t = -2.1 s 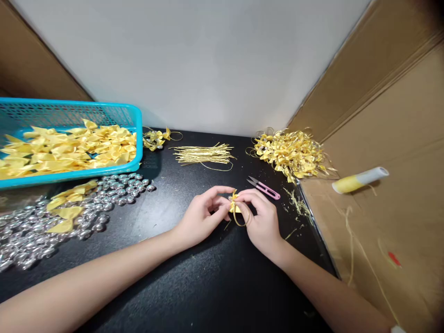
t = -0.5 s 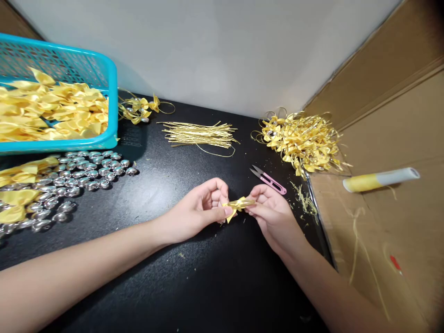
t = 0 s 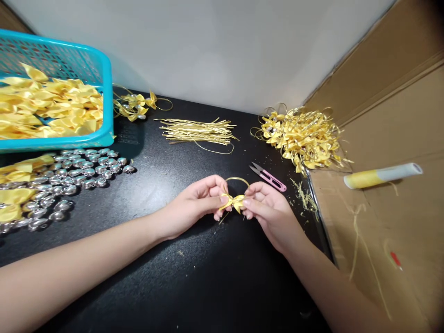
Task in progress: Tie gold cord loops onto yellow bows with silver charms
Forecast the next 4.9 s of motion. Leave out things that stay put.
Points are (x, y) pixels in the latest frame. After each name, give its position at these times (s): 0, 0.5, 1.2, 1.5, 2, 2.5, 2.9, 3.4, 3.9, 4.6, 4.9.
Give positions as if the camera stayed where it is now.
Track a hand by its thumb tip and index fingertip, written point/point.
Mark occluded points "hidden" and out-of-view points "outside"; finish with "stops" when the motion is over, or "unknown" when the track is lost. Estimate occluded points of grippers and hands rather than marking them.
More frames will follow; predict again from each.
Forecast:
yellow bow with silver charm and gold loop: (232, 202) (231, 204) (231, 204) (232, 207) (233, 209) (234, 211) (233, 208) (238, 201) (235, 202) (233, 201) (230, 198)
left hand: (233, 201)/(225, 199) (231, 200)/(225, 201) (233, 205)/(227, 206) (230, 209)/(228, 209) (227, 212)/(226, 214) (232, 210)/(223, 207) (229, 208)/(224, 210) (233, 217)/(227, 213) (230, 207)/(227, 213) (228, 202)/(224, 215) (224, 192)/(216, 213)
right hand: (241, 202)/(248, 198) (241, 206)/(241, 217) (235, 209)/(245, 223) (236, 210)/(242, 223) (236, 211)/(242, 226) (239, 212)/(245, 224) (240, 207)/(244, 222) (245, 207)/(242, 218) (240, 207)/(242, 223) (241, 203)/(246, 217) (252, 191)/(245, 206)

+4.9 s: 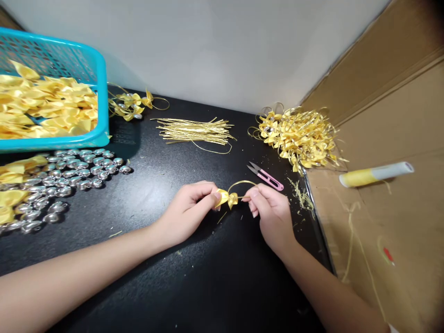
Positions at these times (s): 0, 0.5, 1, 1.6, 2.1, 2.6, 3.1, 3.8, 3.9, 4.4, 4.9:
yellow bow with silver charm and gold loop: (228, 198) (227, 197) (223, 196) (222, 203) (224, 210) (224, 212) (224, 209) (224, 210) (224, 211) (228, 200) (229, 193)
pink thread snips: (266, 177) (266, 178) (266, 175) (245, 198) (241, 203) (241, 204) (254, 187) (243, 204) (243, 204) (264, 179) (267, 192)
left hand: (222, 192)/(214, 213) (221, 193)/(215, 211) (219, 195)/(209, 192) (217, 192)/(216, 196) (222, 197)/(220, 202) (222, 198)/(220, 202) (220, 199)/(219, 200) (220, 200)/(219, 201) (220, 200)/(220, 202) (224, 194)/(219, 193) (226, 194)/(218, 192)
right hand: (250, 190)/(243, 205) (264, 180)/(263, 182) (266, 175)/(267, 178) (247, 198)/(236, 198) (238, 208)/(237, 203) (238, 209)/(238, 206) (249, 190)/(246, 184) (238, 209)/(233, 204) (238, 208)/(233, 204) (266, 181)/(257, 175) (253, 195)/(250, 188)

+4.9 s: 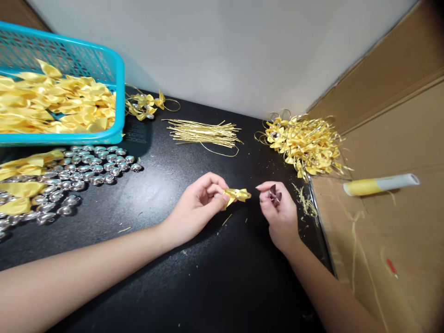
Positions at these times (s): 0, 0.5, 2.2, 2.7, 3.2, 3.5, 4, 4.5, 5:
yellow bow with silver charm and gold loop: (236, 195) (241, 205) hidden hidden hidden hidden hidden hidden hidden
pink thread snips: (275, 196) (276, 210) (325, 135) (339, 188) (350, 231) (350, 237) stops
single gold cord strand: (220, 154) (220, 154) (220, 154) (220, 154) (223, 156) (224, 158) (229, 162) (227, 163) (211, 175)
left hand: (233, 197)/(226, 194) (237, 206)/(233, 198) (231, 210)/(230, 214) (199, 184)/(200, 183) (241, 157)/(240, 147) (237, 150)/(233, 155) (243, 156)/(227, 164) (212, 162)/(202, 172) (211, 169)/(199, 191)
right hand: (260, 199)/(257, 191) (252, 201)/(253, 205) (312, 138)/(303, 141) unknown

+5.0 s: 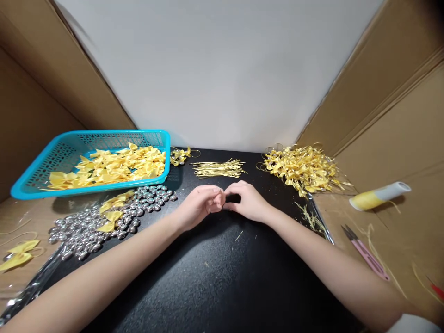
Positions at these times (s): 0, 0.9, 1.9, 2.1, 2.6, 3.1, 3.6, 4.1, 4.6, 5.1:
single gold cord strand: (224, 197) (232, 207) (233, 200) (234, 202) (230, 206) stops
left hand: (223, 191)/(216, 207) (229, 210)/(232, 217) (231, 208)/(230, 202) (230, 208)/(228, 205) (230, 208)/(227, 206) (230, 210)/(227, 208) (231, 209)/(231, 213) (229, 207)/(227, 212) (227, 212)/(226, 218) (228, 212)/(227, 216)
right hand: (226, 205)/(222, 201) (234, 208)/(232, 213) (238, 200)/(236, 200) (231, 212)/(229, 207) (229, 211)/(233, 213) (233, 206)/(236, 209) (232, 209)/(236, 213) (232, 208)/(235, 212) (235, 205)/(235, 212) (238, 202)/(237, 205)

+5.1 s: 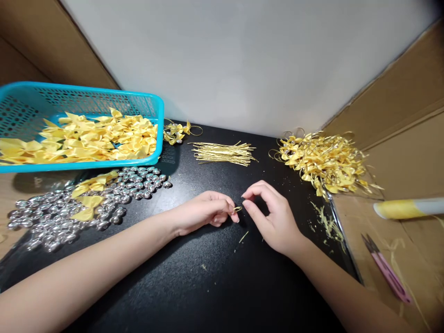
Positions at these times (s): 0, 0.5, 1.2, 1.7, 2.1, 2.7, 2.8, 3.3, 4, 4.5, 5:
left hand: (234, 212)/(232, 216) (233, 213)/(232, 217) (238, 210)/(232, 214) (240, 208)/(237, 214) (242, 207)/(235, 216) (236, 204)/(233, 210) (236, 204)/(231, 210) (236, 213)/(230, 219) (236, 218)/(230, 222) stops
right hand: (247, 200)/(246, 204) (240, 211)/(244, 212) (240, 207)/(245, 212) (243, 207)/(247, 210) (246, 205)/(250, 209) (244, 210)/(246, 212) (246, 207)/(247, 214) (246, 207)/(245, 214) (244, 208)/(241, 215) stops

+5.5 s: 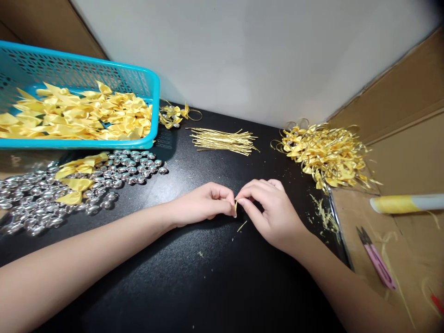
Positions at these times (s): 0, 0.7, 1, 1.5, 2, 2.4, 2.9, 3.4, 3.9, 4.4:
left hand: (236, 211)/(229, 215) (236, 212)/(234, 219) (236, 212)/(234, 219) (237, 211)/(233, 218) (238, 210)/(231, 217) (238, 208)/(233, 214) (239, 203)/(232, 209) (237, 205)/(231, 210) (236, 204)/(233, 208) (235, 202)/(230, 206)
right hand: (242, 198)/(240, 208) (242, 199)/(237, 208) (242, 199)/(237, 207) (243, 204)/(235, 208) (241, 202)/(237, 207) (244, 198)/(240, 205) (243, 198)/(239, 204) (244, 199)/(239, 204) (248, 205)/(242, 201) (235, 206)/(241, 195)

